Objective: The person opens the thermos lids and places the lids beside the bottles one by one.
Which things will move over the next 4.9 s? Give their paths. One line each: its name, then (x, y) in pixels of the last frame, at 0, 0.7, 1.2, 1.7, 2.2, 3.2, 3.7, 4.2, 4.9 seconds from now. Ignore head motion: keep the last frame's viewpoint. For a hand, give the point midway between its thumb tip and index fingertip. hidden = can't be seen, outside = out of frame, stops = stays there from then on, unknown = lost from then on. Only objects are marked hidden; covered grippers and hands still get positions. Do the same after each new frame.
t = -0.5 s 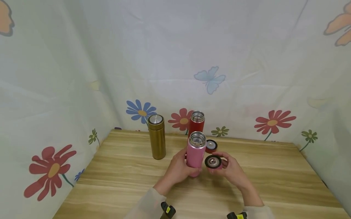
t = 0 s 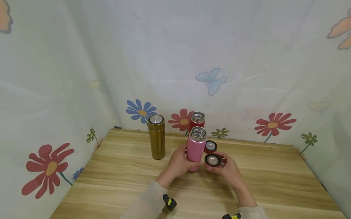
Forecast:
pink thermos bottle: (195, 150) (198, 143) stops
left hand: (193, 152) (194, 149) (194, 148) (194, 149) (194, 150) (184, 153) (174, 157) (165, 156) (153, 150)
right hand: (207, 158) (205, 156) (206, 157) (208, 158) (208, 159) (211, 160) (213, 163) (209, 166) (181, 162)

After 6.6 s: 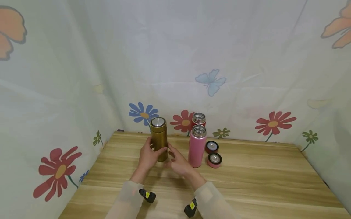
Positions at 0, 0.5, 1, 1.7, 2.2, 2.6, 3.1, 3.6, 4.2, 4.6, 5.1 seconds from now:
gold thermos bottle: (160, 144) (160, 149) (165, 157) (179, 167) (189, 170) (196, 174) (198, 179) stops
gold thermos lid with silver top: (159, 124) (158, 128) (164, 135) (179, 144) (192, 148) (199, 153) (201, 159) stops
left hand: (158, 140) (158, 146) (164, 153) (178, 161) (188, 165) (194, 169) (198, 170) (200, 173) stops
right hand: (163, 151) (164, 154) (168, 159) (179, 167) (187, 172) (192, 175) (194, 179) (190, 181) (189, 181) (193, 183) (196, 173)

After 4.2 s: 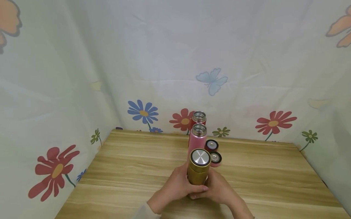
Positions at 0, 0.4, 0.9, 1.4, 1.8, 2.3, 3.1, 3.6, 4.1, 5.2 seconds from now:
right hand: (189, 181) (193, 182) (196, 173) (191, 163) (190, 159) (190, 158) (190, 158) (189, 159) (190, 160) (187, 157)

